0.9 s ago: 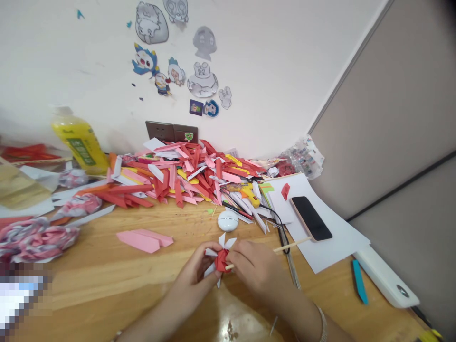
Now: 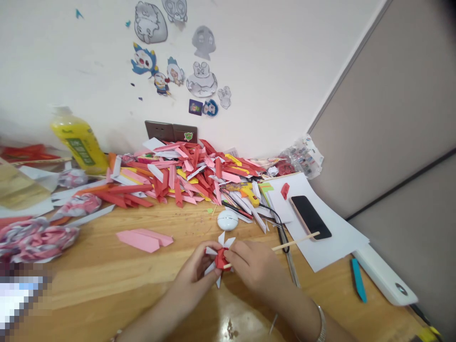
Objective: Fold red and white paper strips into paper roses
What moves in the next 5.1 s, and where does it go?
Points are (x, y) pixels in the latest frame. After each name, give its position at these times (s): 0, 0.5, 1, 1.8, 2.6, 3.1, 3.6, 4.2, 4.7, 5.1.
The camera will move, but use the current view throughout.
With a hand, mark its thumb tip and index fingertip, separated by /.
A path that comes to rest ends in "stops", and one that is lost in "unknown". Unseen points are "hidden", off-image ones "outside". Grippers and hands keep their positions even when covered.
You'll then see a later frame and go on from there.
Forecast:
red and white paper rose: (221, 258) (222, 257) (219, 248) (221, 267) (222, 271) (223, 272) stops
left hand: (227, 265)/(224, 254) (223, 258)/(221, 249) (215, 244)/(215, 244) (220, 252)/(219, 255) (222, 255)/(221, 261) (225, 258)/(223, 262) stops
right hand: (228, 258)/(226, 258) (230, 254)/(224, 250) (241, 244)/(231, 242) (230, 259)/(227, 266) (229, 268)/(227, 273) (227, 275)/(229, 277) (230, 270)/(228, 275) (229, 277)/(230, 280) (227, 276)/(231, 275) (229, 269)/(235, 276)

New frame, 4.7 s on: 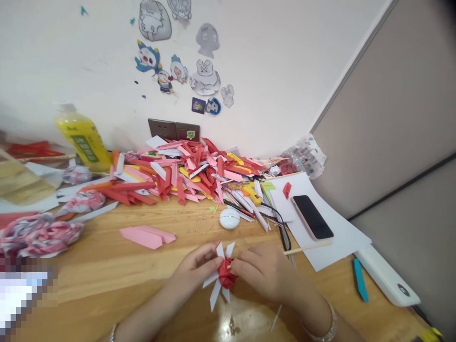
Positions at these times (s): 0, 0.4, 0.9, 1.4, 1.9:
thin wooden stick: (279, 255) (278, 252) (275, 258) (268, 256) (277, 252)
right hand: (230, 273)/(233, 272) (231, 267)/(238, 273) (230, 282)/(225, 266) (236, 266)/(236, 274) (236, 264)/(232, 262)

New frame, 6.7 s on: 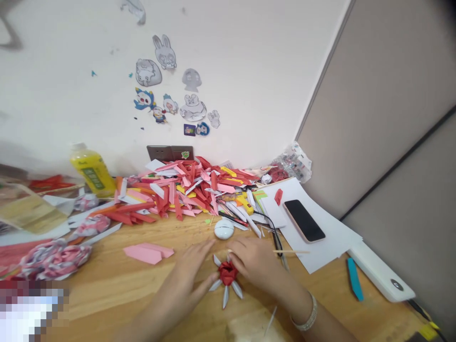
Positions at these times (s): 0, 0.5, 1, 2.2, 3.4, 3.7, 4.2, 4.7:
red and white paper rose: (227, 273) (219, 266) (217, 264) (218, 268) (219, 270) stops
thin wooden stick: (269, 252) (264, 253) (263, 265) stops
left hand: (215, 270)/(218, 243) (213, 273)/(218, 259) (212, 272)/(215, 264) (213, 275)/(215, 271) (210, 278)/(213, 277) (211, 278)/(214, 279) (211, 279)/(217, 277) (212, 279)/(221, 269)
right hand: (232, 253)/(230, 253) (227, 258)/(220, 261) (224, 261)/(219, 267) (224, 266)/(223, 271) (227, 265)/(223, 276) (227, 269)/(228, 277) (232, 271)/(223, 280) (229, 277)/(221, 279)

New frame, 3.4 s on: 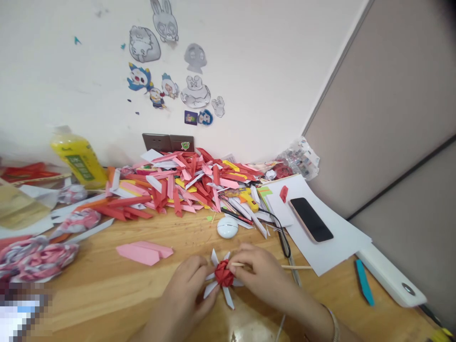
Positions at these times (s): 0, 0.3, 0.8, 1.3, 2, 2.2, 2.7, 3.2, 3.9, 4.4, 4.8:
red and white paper rose: (224, 274) (224, 275) (226, 277) (225, 277) (226, 280) (226, 280) (226, 279) (227, 280) (228, 281) (229, 284) (226, 276)
thin wooden stick: (271, 266) (269, 264) (270, 266) (269, 267) (270, 271) (271, 270) (273, 273) (274, 273) (276, 272) (275, 273) (272, 278)
left hand: (214, 282)/(217, 281) (214, 282)/(218, 283) (215, 284)/(222, 281) (216, 284)/(226, 273) (218, 287)/(228, 279) (217, 287)/(226, 279) (217, 286)/(227, 278) (218, 288)/(226, 281) (218, 289)/(226, 285) (219, 291)/(228, 289) (216, 285)/(223, 280)
right hand: (232, 268)/(228, 280) (232, 271)/(233, 280) (238, 274)/(228, 284) (235, 281)/(226, 283) (237, 280)/(233, 288) (236, 281)/(233, 286) (241, 280)/(232, 289) (243, 280)/(238, 288) (242, 276)/(236, 283) (242, 281)/(241, 292) (239, 283)/(234, 290)

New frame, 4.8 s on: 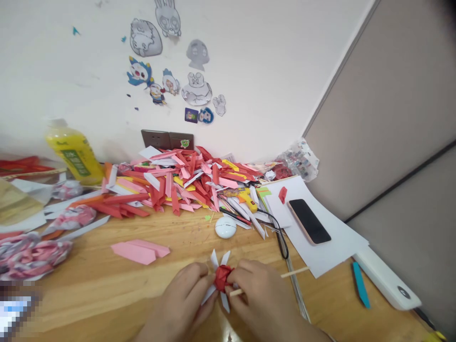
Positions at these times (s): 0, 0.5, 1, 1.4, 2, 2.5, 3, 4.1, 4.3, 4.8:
red and white paper rose: (223, 277) (220, 281) (222, 288) (219, 285) (215, 284) (210, 277) (212, 271) (213, 283) (215, 285) (215, 291)
thin wooden stick: (269, 280) (265, 276) (265, 277) (270, 270) (270, 266) (265, 256) (263, 252) (276, 237) (276, 237) (276, 244)
left hand: (213, 286)/(221, 281) (216, 290)/(225, 280) (212, 289)/(224, 288) (211, 283)/(221, 289) (209, 279)/(218, 288) (204, 271)/(209, 280) (204, 266)/(209, 271) (200, 271)/(203, 287) (201, 276)/(206, 289) (209, 296)/(213, 269)
right hand: (236, 285)/(231, 291) (231, 283)/(227, 289) (233, 280)/(227, 274) (229, 282)/(228, 295) (218, 280)/(218, 287) (213, 283)/(215, 286) (216, 268)/(220, 272) (239, 244)/(242, 254) (239, 245)/(243, 255) (238, 247)/(239, 251)

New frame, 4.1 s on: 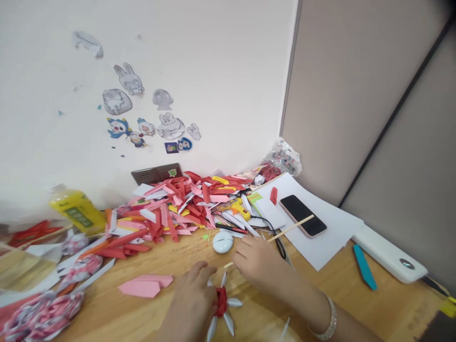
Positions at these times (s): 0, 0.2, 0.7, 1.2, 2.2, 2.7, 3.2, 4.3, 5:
red and white paper rose: (220, 301) (221, 303) (220, 308) (213, 300) (217, 303) (217, 302) (213, 282) (212, 310) (210, 316)
thin wooden stick: (269, 240) (269, 240) (272, 247) (275, 275) stops
left hand: (206, 293)/(211, 307) (207, 297)/(213, 309) (215, 315)/(215, 287) (222, 314)/(199, 275) (218, 310)/(211, 275) (216, 330)/(209, 280) (192, 296)/(203, 293) (206, 303)/(212, 301) (205, 305)/(205, 304)
right hand: (235, 256)/(240, 265) (235, 257)/(241, 266) (237, 259)/(239, 263) (231, 267)/(230, 270) (226, 292)/(227, 299) (233, 280)/(237, 288) (231, 274)/(231, 279) (209, 297)/(207, 293) (210, 299)/(206, 303)

